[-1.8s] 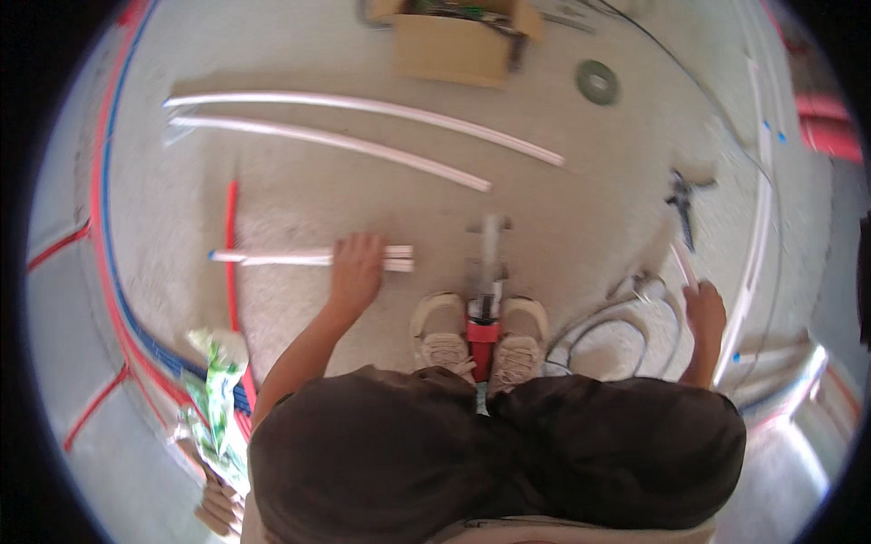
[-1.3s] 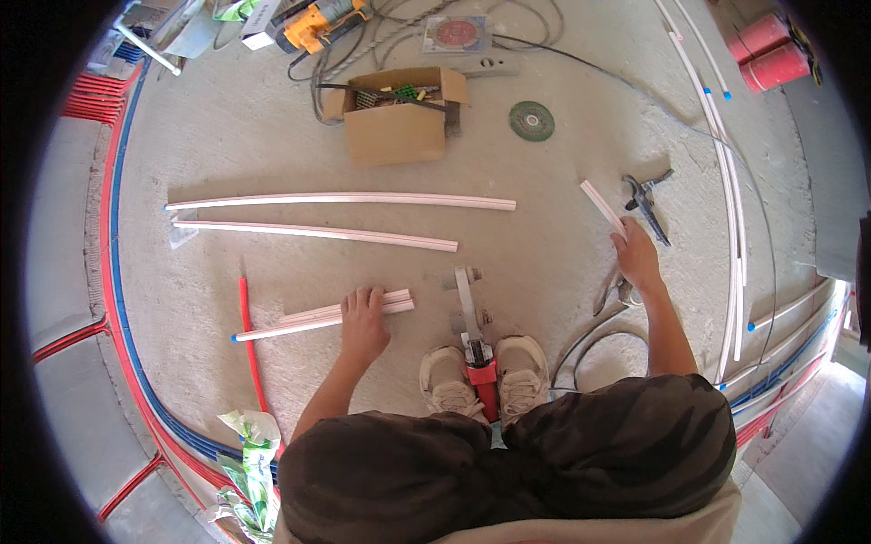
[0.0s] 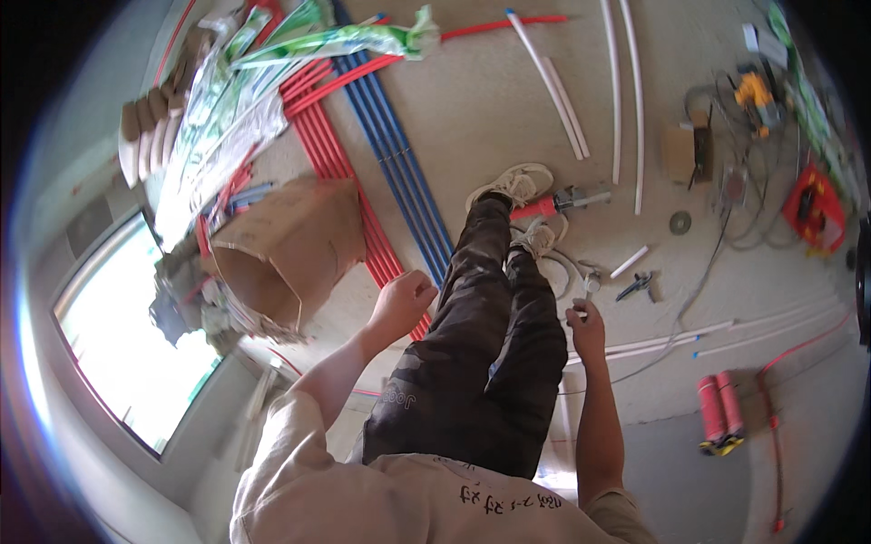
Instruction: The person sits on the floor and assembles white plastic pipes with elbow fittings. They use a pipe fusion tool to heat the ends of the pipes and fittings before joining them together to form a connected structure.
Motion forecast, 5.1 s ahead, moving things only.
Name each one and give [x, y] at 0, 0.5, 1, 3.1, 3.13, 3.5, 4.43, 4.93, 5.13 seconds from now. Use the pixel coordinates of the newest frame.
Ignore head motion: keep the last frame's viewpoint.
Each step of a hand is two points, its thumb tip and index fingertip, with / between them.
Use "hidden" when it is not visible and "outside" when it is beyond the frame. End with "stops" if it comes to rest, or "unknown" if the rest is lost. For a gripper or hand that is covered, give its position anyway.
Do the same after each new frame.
clear plastic bag of white fittings: hidden hidden hidden [273, 313] [272, 315] [264, 318] [554, 286] [661, 277] [669, 265]
left hand: [435, 291]/[426, 290] [324, 330]/[326, 335] [285, 321]/[271, 319] [273, 327]/[270, 310] [271, 329]/[268, 310] [252, 336]/[263, 312] [487, 312]/[509, 295] [641, 267]/[639, 262] [650, 268]/[662, 254]
right hand: [570, 312]/[575, 303] [538, 292]/[544, 277] [275, 262]/[274, 257] [255, 295]/[282, 280] [258, 299]/[282, 283] [262, 285]/[267, 279] [542, 327]/[521, 318] [669, 303]/[682, 286] [663, 284]/[668, 291]

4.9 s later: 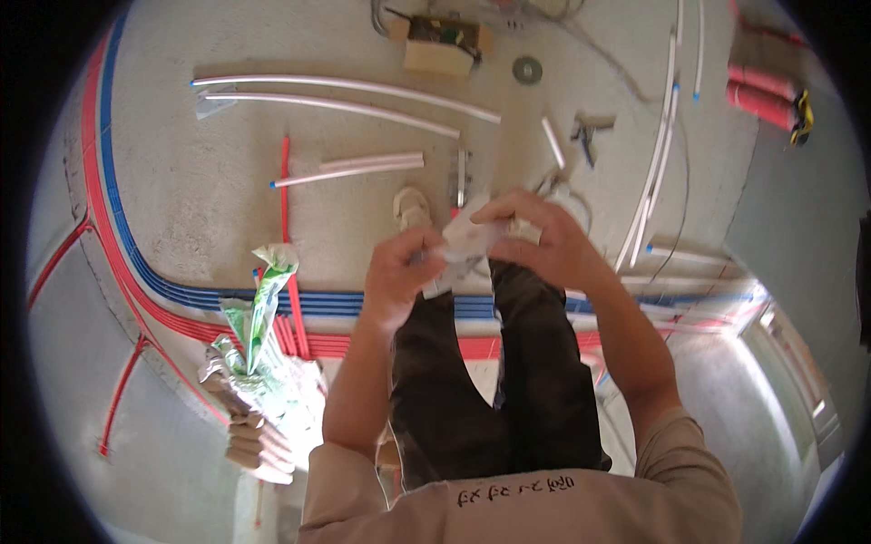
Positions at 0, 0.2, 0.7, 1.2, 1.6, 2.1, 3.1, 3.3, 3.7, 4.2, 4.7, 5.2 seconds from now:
clear plastic bag of white fittings: [465, 241] [479, 201] [511, 110] [501, 135] [491, 124] [474, 155] [420, 101] [423, 88] [428, 101] [425, 131] [432, 146] [421, 134]
torn strip of clear plastic: hidden hidden hidden hidden hidden hidden hidden [534, 111] [513, 101] [472, 60] hidden hidden
left hand: [444, 263]/[445, 256] [465, 236]/[461, 207] [496, 151]/[511, 115] [487, 114]/[487, 108] [487, 103]/[486, 102] [475, 125]/[478, 122] [393, 79]/[400, 83] [395, 77]/[402, 81] [394, 83]/[401, 85] [402, 102]/[406, 108] [436, 102]/[433, 98] [236, 289]/[237, 280]
right hand: [494, 246]/[489, 215] [496, 218]/[513, 208] [513, 134]/[515, 117] [506, 108]/[507, 97] [500, 106]/[503, 101] [485, 131]/[491, 126] [529, 152]/[532, 150] [536, 116]/[538, 117] [521, 98]/[521, 99] [483, 61]/[484, 55] [453, 102]/[452, 88] [435, 122]/[429, 113]

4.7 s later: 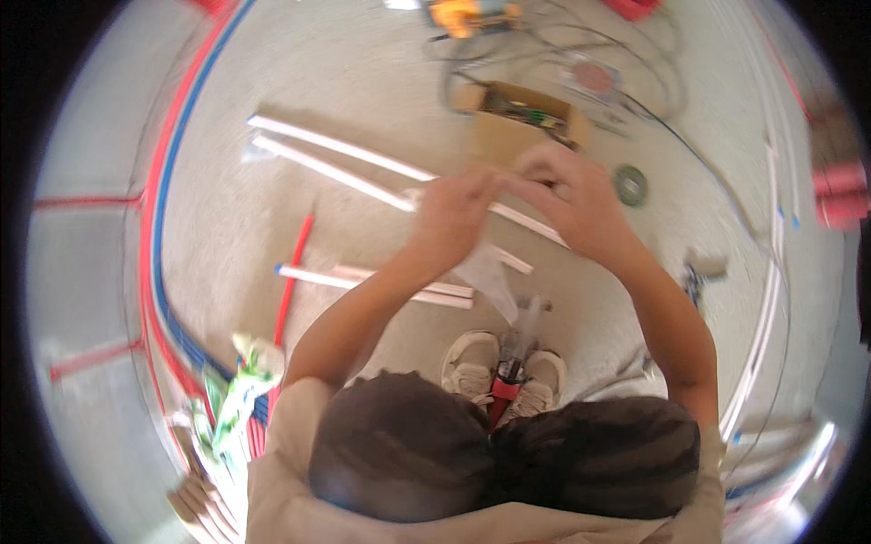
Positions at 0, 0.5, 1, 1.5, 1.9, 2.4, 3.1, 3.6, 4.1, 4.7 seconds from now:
clear plastic bag of white fittings: [483, 265] [437, 265] [512, 190] [488, 225] [604, 279] [548, 281] [563, 296] [570, 300] [562, 317] [550, 298]
white elbow fitting: hidden hidden hidden hidden hidden hidden hidden [568, 251] [587, 287] [590, 290]
left hand: [504, 185]/[500, 181] [176, 355]/[183, 346] outside [279, 293]/[261, 247] [515, 271]/[553, 240] [494, 275]/[516, 251] [539, 267]/[531, 270] [537, 259]/[536, 272] [545, 285]/[547, 274] [516, 291]/[527, 271]
right hand: [533, 187]/[534, 164] [497, 222]/[491, 208] [547, 166]/[551, 150] [534, 195]/[531, 189] [665, 231]/[648, 207] [593, 244]/[571, 222] [574, 272]/[581, 238] [568, 288]/[574, 243] [593, 260]/[578, 258] [552, 303]/[574, 252]

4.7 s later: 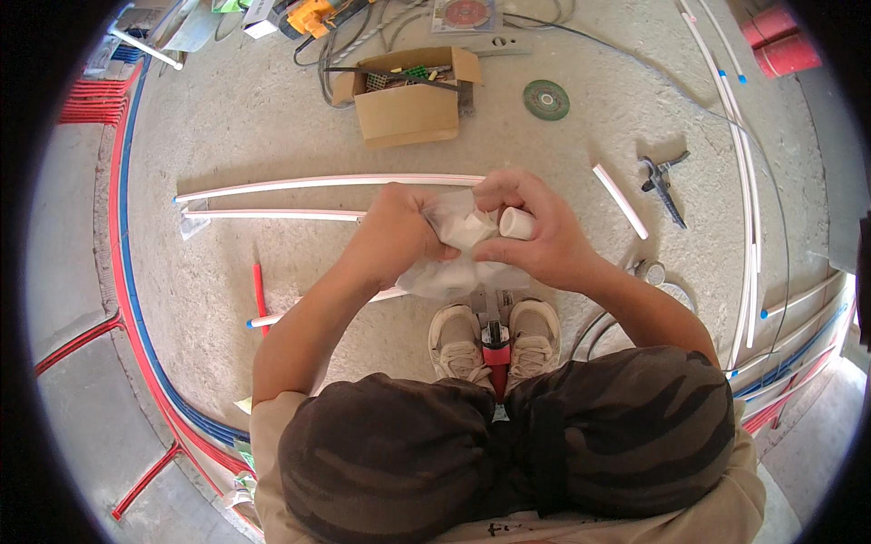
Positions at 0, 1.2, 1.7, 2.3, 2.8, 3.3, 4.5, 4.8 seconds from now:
medium-length white pipe with red stripe: [376, 296] [376, 296] [332, 284] [322, 286] [272, 233] [384, 196] [268, 264] [253, 251]
clear plastic bag of white fittings: [456, 256] [310, 145] [317, 161] stops
white elbow fitting: [517, 223] hidden hidden hidden hidden [552, 222] hidden hidden
white elbow fitting: [472, 227] [566, 249] [540, 248] [571, 258] stops
blue pipe end cap: [249, 324] hidden [251, 319] [256, 329] [230, 238] [556, 175] [573, 213] [605, 229]
left hand: [445, 257]/[450, 231] [353, 163]/[359, 150] [372, 298]/[382, 276] [380, 292]/[382, 278] [347, 195]/[343, 194] [347, 173]/[376, 176] [391, 227]/[380, 223] [400, 231]/[399, 218]
right hand: [481, 255]/[481, 191] [554, 248]/[557, 236] [538, 251]/[539, 233] [548, 217]/[541, 212] [584, 175]/[586, 156] [538, 167]/[520, 162] [562, 214]/[566, 211] [558, 208]/[567, 194]

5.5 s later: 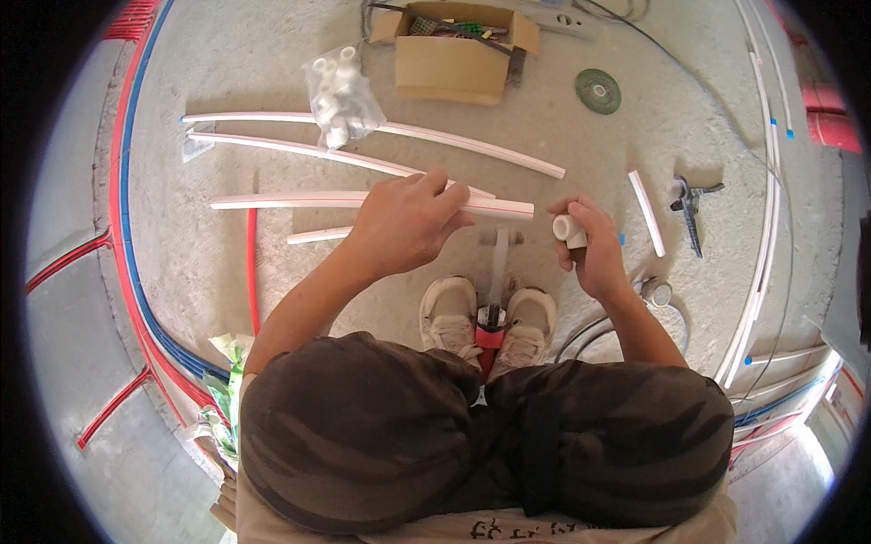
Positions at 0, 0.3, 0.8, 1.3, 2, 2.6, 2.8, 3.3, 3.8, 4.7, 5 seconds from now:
medium-length white pipe with red stripe: [365, 200] [368, 210] [351, 214] [332, 211] [359, 247] [361, 234] stops
white elbow fitting: [569, 230] [560, 219] [565, 214] [571, 221] [562, 277] [548, 249] [560, 230] [554, 255] [556, 266] [560, 285] [557, 274]
left hand: [464, 222]/[453, 204] [461, 234]/[451, 214] [408, 242]/[409, 227] [405, 241]/[400, 214] [441, 260]/[429, 248] [441, 243]/[422, 239] [432, 241]/[414, 241] [429, 239]/[414, 236] stops
right hand: [575, 203]/[555, 214] [557, 211]/[547, 201] [563, 215]/[557, 205] [571, 223]/[563, 214] [566, 279]/[554, 280] [552, 250]/[542, 258] [561, 232]/[549, 225] [559, 249]/[547, 245] [554, 287]/[537, 257] [550, 262]/[535, 280] [541, 263]/[540, 268]

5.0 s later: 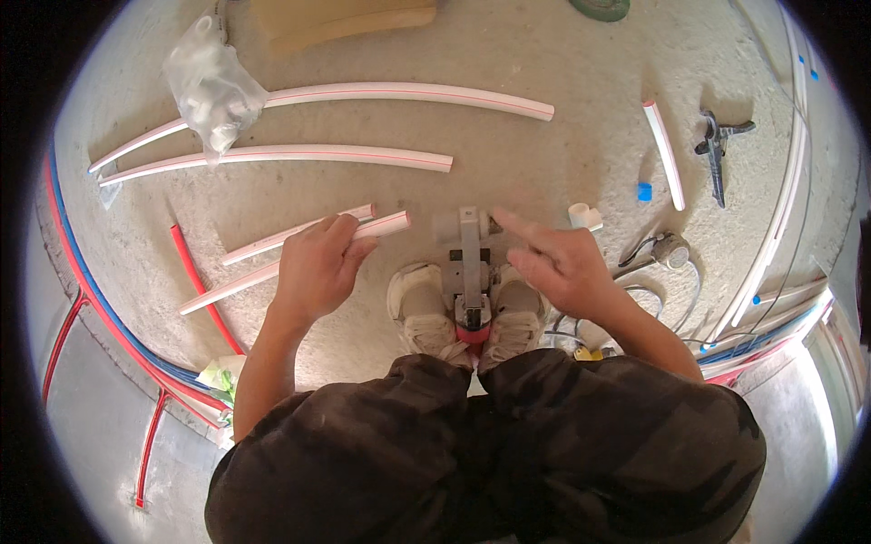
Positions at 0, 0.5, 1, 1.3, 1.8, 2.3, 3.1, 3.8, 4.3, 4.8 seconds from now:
medium-length white pipe with red stripe: [288, 264] [287, 259] [267, 284] [269, 289] [274, 275] [290, 253] [299, 249] [292, 253] [301, 245] [305, 251]
white elbow fitting: [553, 261] [545, 236] [584, 265] [566, 245] [564, 274] [533, 226] [523, 229] [540, 229] [524, 230] [525, 230]
left hand: [370, 242]/[352, 238] [387, 243]/[362, 238] [342, 261]/[318, 259] [335, 266]/[317, 263] [347, 258]/[327, 255] [390, 253]/[366, 242] [400, 252]/[378, 236] [384, 249]/[363, 238] [401, 248]/[382, 220] [403, 255]/[379, 240]
right hand: [530, 255]/[529, 255] [548, 229]/[534, 233] [581, 240]/[574, 254] [570, 229]/[555, 233] [552, 244]/[526, 239] [534, 236]/[523, 209] [521, 232]/[513, 242] [554, 225]/[527, 241] [524, 237]/[515, 241] [521, 245]/[520, 238]

